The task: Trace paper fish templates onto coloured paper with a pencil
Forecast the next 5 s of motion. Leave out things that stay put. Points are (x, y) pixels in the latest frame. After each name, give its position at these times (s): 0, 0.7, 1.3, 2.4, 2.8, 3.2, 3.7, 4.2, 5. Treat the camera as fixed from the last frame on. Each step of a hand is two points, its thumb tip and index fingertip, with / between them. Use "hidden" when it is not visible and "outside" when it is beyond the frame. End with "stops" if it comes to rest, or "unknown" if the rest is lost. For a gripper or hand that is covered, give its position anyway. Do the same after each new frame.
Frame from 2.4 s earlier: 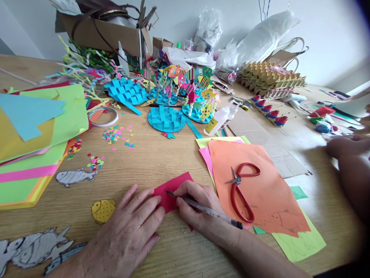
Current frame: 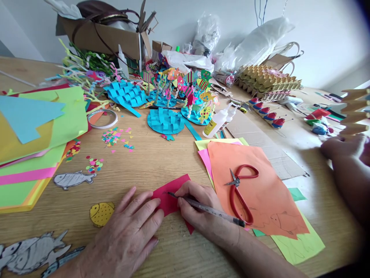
black and clear pen: (206, 208) (207, 209) (206, 210) (206, 208) (210, 206) (250, 207) (235, 258) (217, 277) outside
red paper piece: (173, 192) (173, 192) (173, 192) (173, 192) (173, 193) (182, 199) (180, 199) (181, 199) (184, 204)
left hand: (157, 223)/(166, 213) (157, 224)/(166, 214) (157, 223)/(167, 214) (157, 224)/(167, 213) (156, 225)/(166, 214) (154, 226)/(166, 215) (150, 207)/(158, 192) (166, 188)/(166, 180) (186, 203)/(183, 188)
right hand: (182, 200)/(178, 202) (182, 199)/(178, 201) (183, 199)/(179, 202) (182, 200)/(178, 203) (184, 198)/(181, 201) (213, 181)/(206, 176) (216, 234)/(206, 224) (201, 254)/(195, 241) (197, 254)/(189, 243)

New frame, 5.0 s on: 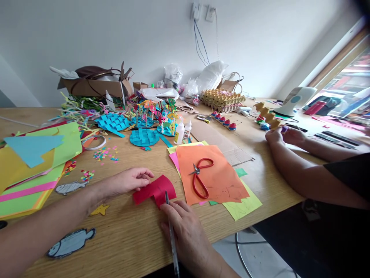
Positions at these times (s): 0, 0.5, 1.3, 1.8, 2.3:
black and clear pen: (172, 233) (186, 190) (177, 185) (206, 173) (224, 170)
red paper piece: (156, 189) (159, 185) (156, 183) (159, 165) (174, 158)
red-handled scissors: (199, 174) (199, 174) (199, 174) (199, 174) (212, 172)
left hand: (153, 183)/(155, 179) (146, 188)/(152, 179) (155, 179)/(157, 166) (158, 164)/(158, 155) (174, 156)/(168, 149)
right hand: (165, 221)/(158, 212) (177, 187)/(174, 175) (172, 182)/(167, 173) (207, 168)/(200, 167) (216, 163)/(215, 163)

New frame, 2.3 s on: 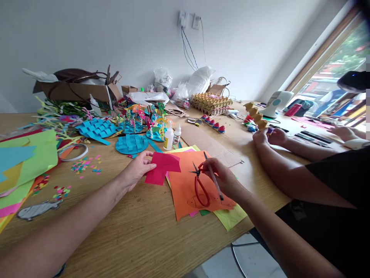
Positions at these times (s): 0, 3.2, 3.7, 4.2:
black and clear pen: (213, 177) (129, 222) stops
red paper piece: (162, 166) (189, 182) stops
red-handled scissors: (201, 181) (191, 178) stops
yellow paper sheet: (8, 178) outside hidden hidden
left hand: (161, 165)/(155, 156) outside unknown
right hand: (205, 170)/(204, 169) (117, 216)/(117, 228) (118, 217)/(118, 229) (117, 214)/(117, 225)

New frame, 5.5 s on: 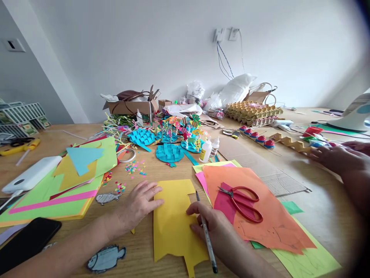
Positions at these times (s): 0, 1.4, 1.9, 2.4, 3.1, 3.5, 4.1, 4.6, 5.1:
black and clear pen: (206, 233) (193, 242) (200, 241) (196, 246) (193, 244) (192, 243) (198, 256) (208, 259) (218, 253)
blue-grey fish template: (106, 259) (106, 259) (106, 259) (106, 259) (106, 259) (106, 259) (106, 259) (108, 259) (167, 233)
left hand: (152, 201)/(162, 203) (147, 239)/(167, 225) unknown
right hand: (198, 229)/(189, 218) (191, 237)/(183, 237) (194, 240)/(191, 250) (195, 250)/(193, 261) (192, 250)/(187, 257) (190, 246)/(186, 255) (193, 252)/(187, 268) (198, 244)/(193, 255) (202, 231)/(197, 230)

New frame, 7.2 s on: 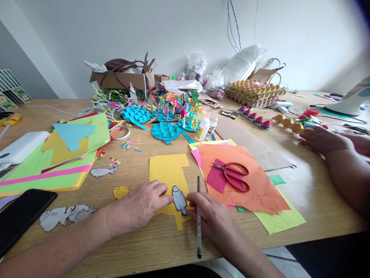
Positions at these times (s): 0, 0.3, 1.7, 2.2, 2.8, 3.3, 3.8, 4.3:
black and clear pen: (199, 217) (192, 211) (195, 211) stops
white fish template: (53, 219) (53, 219) (53, 219) (56, 218) (62, 214) (82, 188) (167, 191) (168, 195)
left hand: (162, 201)/(170, 204) (162, 202)/(169, 204) (111, 190)/(114, 193) (43, 225)/(73, 208) (63, 214)/(69, 209) (76, 183)/(78, 187) (163, 182)/(172, 186) (165, 185)/(173, 186)
right hand: (194, 210)/(185, 204) (187, 204)/(177, 201) (190, 209)/(182, 201) (191, 205)/(181, 198) stops

